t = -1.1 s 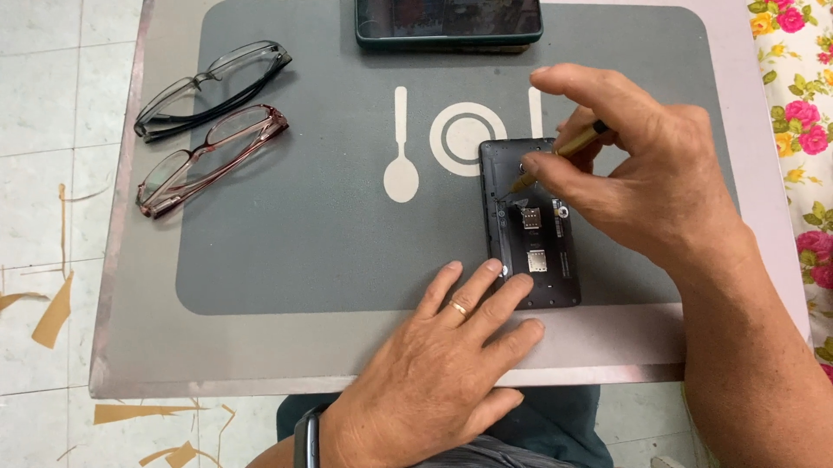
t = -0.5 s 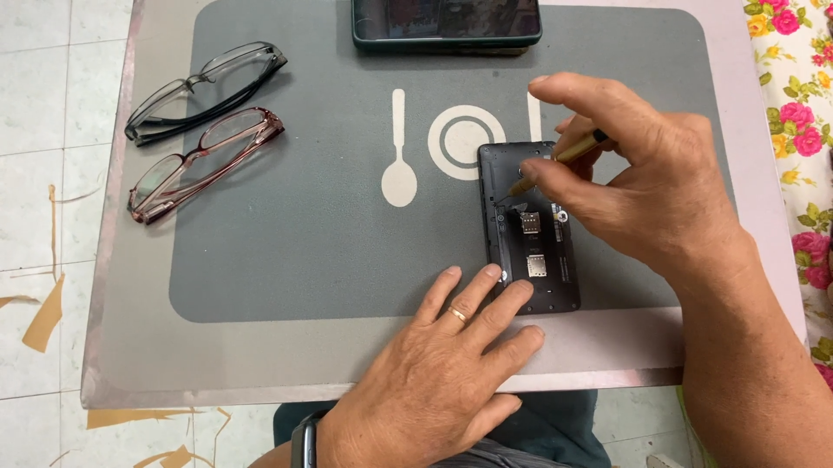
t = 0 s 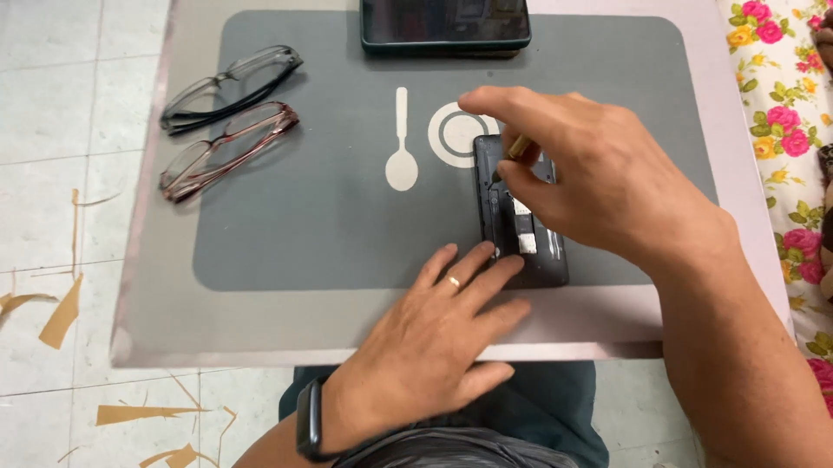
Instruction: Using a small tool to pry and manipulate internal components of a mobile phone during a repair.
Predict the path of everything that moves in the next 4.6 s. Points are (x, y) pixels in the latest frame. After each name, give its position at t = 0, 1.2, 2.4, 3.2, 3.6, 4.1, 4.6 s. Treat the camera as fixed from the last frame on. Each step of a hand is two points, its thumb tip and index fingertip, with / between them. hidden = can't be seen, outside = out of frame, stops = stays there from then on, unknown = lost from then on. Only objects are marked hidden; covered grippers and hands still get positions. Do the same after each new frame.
small gold screwdriver: (515, 151) (526, 162) (538, 172) (640, 164) (635, 160) (631, 162) (613, 140)
left hand: (504, 369)/(522, 308) (514, 405)/(529, 335) (517, 394)/(533, 327) (507, 377)/(531, 318) stops
right hand: (515, 162)/(469, 102) (506, 161)/(496, 107) (522, 161)/(520, 123) (640, 137)/(667, 83) (628, 140)/(655, 86) (621, 145)/(635, 93) (593, 140)/(585, 88)

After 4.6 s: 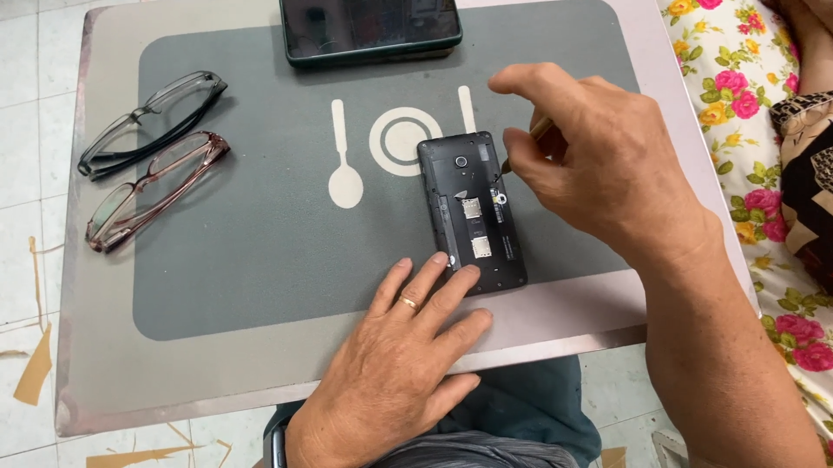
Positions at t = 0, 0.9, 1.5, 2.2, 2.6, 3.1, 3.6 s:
small gold screwdriver: (536, 133) (537, 138) (533, 140) (512, 151) (468, 166) (465, 168) (459, 169)
right hand: (519, 134)/(499, 85) (511, 135)/(497, 94) (520, 131)/(502, 82) (494, 160)/(475, 84) (448, 176)/(421, 109) (448, 179)/(416, 113) (440, 181)/(410, 129)

